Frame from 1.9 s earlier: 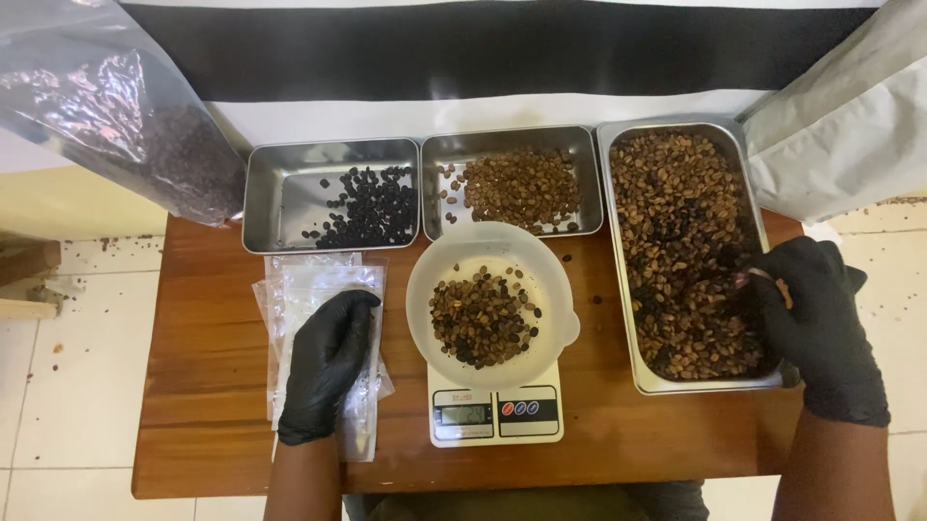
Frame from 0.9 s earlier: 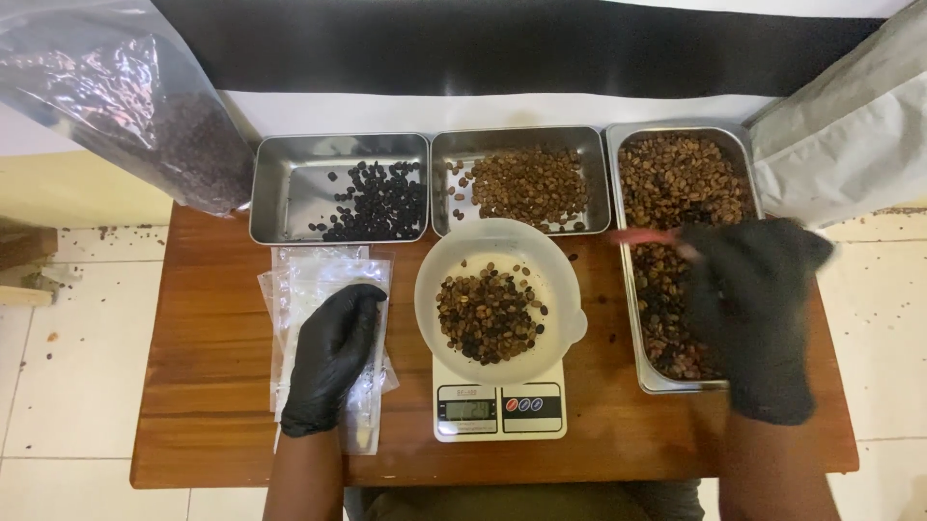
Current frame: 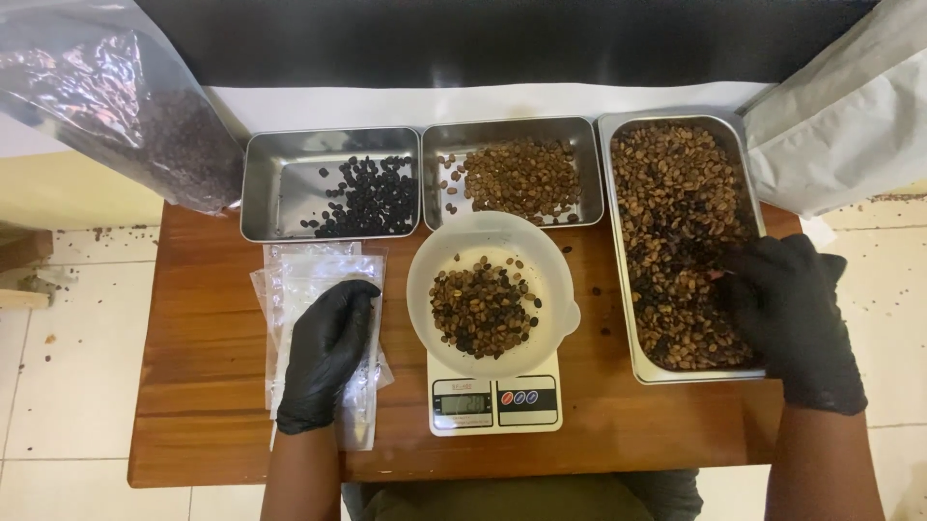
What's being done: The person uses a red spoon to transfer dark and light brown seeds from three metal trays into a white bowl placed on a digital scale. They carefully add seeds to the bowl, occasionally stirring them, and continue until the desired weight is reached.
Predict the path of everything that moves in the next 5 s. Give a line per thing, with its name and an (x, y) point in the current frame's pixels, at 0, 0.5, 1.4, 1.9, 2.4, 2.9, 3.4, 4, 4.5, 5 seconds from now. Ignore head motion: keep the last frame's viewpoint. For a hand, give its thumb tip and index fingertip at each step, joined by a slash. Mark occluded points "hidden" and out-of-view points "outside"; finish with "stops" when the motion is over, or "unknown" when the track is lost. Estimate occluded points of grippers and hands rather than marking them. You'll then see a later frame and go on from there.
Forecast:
small red spoon: (720, 272) (737, 274) (705, 219) (715, 262) (707, 272) (744, 256) (559, 261) (744, 257) (735, 275) (728, 281)
right hand: (731, 288)/(721, 274) (761, 276)/(746, 274) (740, 245)/(730, 211) (740, 266)/(720, 253) (730, 270)/(714, 266) (770, 252)/(750, 255) (615, 269)/(590, 252) (771, 271)/(752, 258) (743, 292)/(737, 265) (740, 289)/(730, 279)

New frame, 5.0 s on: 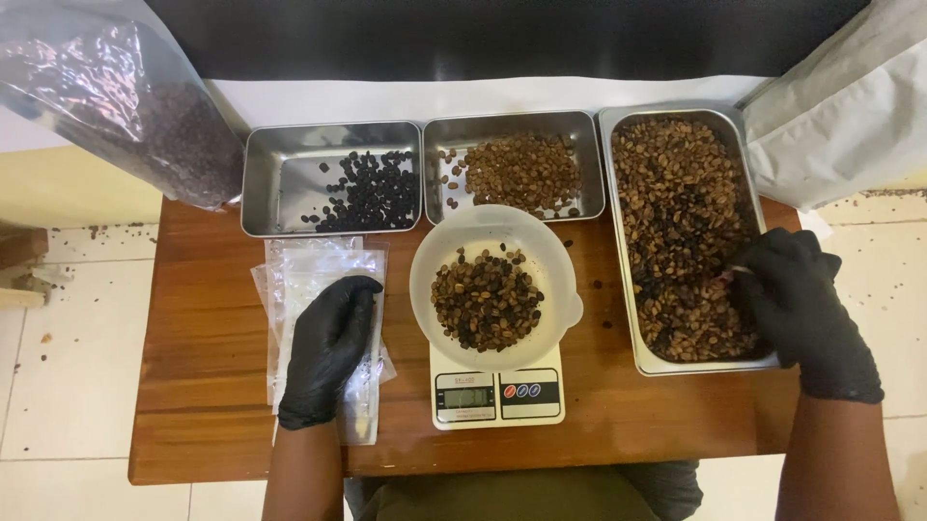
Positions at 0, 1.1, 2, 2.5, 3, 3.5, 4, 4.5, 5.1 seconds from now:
small red spoon: (727, 274) (600, 237) (755, 303) (731, 293) (742, 268) (632, 253) (698, 224) (711, 270) (716, 271)
right hand: (739, 281)/(730, 272) (651, 261)/(627, 241) (768, 319)/(759, 299) (738, 307)/(740, 299) (752, 278)/(746, 270) (653, 233)/(651, 248) (734, 238)/(740, 236) (733, 283)/(723, 270) (729, 282)/(722, 280)

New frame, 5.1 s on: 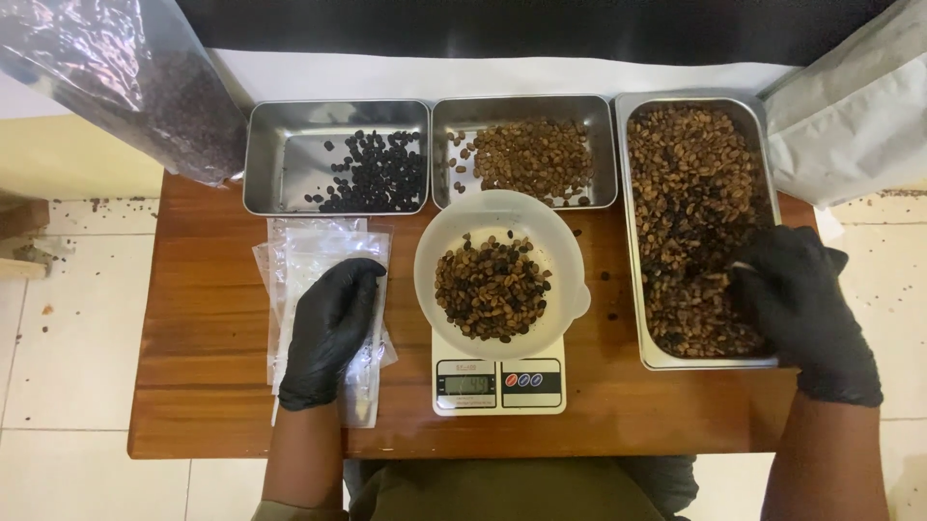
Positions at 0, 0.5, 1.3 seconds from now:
small red spoon: (730, 266) (712, 254) (721, 274)
right hand: (742, 278)/(736, 276) (739, 248)/(731, 236) (765, 303)/(755, 287)

